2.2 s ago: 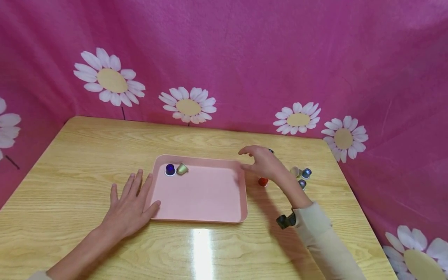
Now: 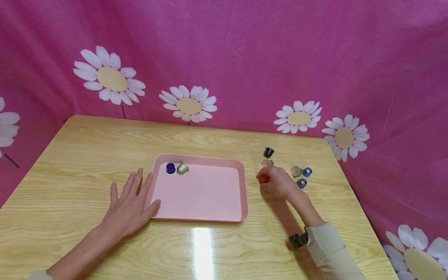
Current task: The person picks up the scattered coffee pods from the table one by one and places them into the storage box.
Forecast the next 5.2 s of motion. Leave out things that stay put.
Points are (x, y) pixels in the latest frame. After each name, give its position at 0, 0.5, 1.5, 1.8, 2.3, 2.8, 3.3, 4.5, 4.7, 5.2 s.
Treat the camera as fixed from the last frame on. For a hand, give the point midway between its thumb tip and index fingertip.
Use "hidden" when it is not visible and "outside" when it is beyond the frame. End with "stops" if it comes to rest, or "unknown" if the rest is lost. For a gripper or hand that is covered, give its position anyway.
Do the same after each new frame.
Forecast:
red coffee pod: (264, 179) (264, 179) (258, 169) (254, 167) (244, 163) (233, 161) (221, 161) (202, 165) stops
right hand: (261, 180) (260, 180) (255, 171) (251, 169) (242, 165) (231, 163) (219, 163) (201, 168) stops

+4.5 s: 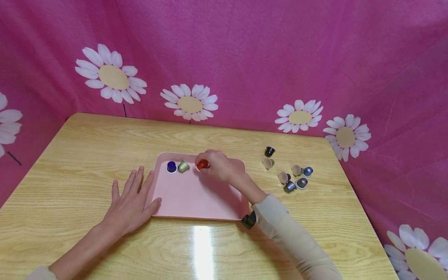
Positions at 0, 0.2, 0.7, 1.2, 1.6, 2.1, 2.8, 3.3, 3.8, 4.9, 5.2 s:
right hand: (202, 167) (202, 167) (200, 166) (199, 167) (199, 167) (204, 166) (201, 167) (201, 167) (202, 163) (247, 159) (259, 163)

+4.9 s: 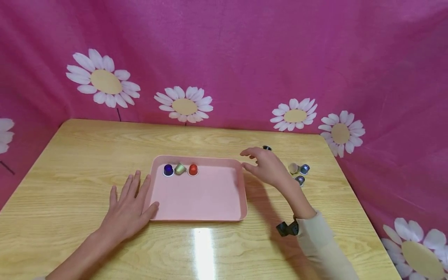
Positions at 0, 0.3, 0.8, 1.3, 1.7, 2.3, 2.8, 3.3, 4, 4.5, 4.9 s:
blue-gray metallic coffee pod: (287, 185) (287, 185) (287, 185) (287, 185) (288, 184) (288, 186) (286, 189) (287, 190) (286, 189) (283, 184) (278, 180)
right hand: (244, 159) (255, 163) (274, 171) (285, 179) (287, 182) (286, 185) (284, 188) (282, 189) (282, 189) (279, 184) (274, 180)

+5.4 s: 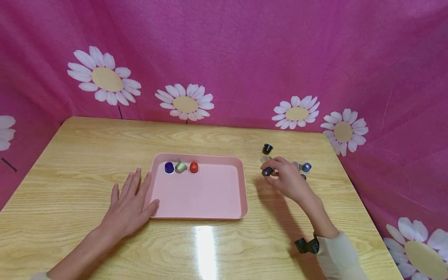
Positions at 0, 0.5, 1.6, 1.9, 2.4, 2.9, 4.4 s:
blue-gray metallic coffee pod: (267, 172) (253, 167) (227, 161) (222, 162) (213, 164) (207, 167) (205, 168)
right hand: (264, 172) (251, 168) (227, 161) (222, 162) (213, 164) (207, 167) (205, 168)

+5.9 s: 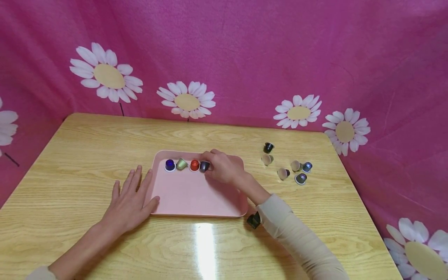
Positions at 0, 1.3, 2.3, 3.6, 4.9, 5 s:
right hand: (207, 165) (241, 153) (274, 163) (282, 168) (279, 169) (278, 168)

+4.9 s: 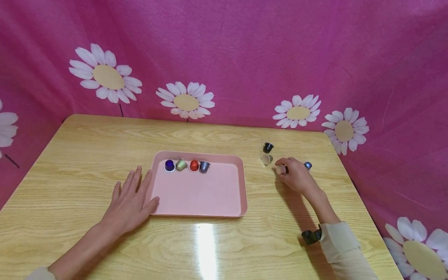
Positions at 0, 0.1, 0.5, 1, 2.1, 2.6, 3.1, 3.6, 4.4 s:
dark coffee pod with silver foil lid: (282, 170) (281, 169) (275, 165) (264, 161) (233, 163) (223, 167) (219, 170) (216, 171) (215, 171)
right hand: (278, 169) (277, 168) (271, 164) (259, 162) (231, 163) (221, 167) (218, 169) stops

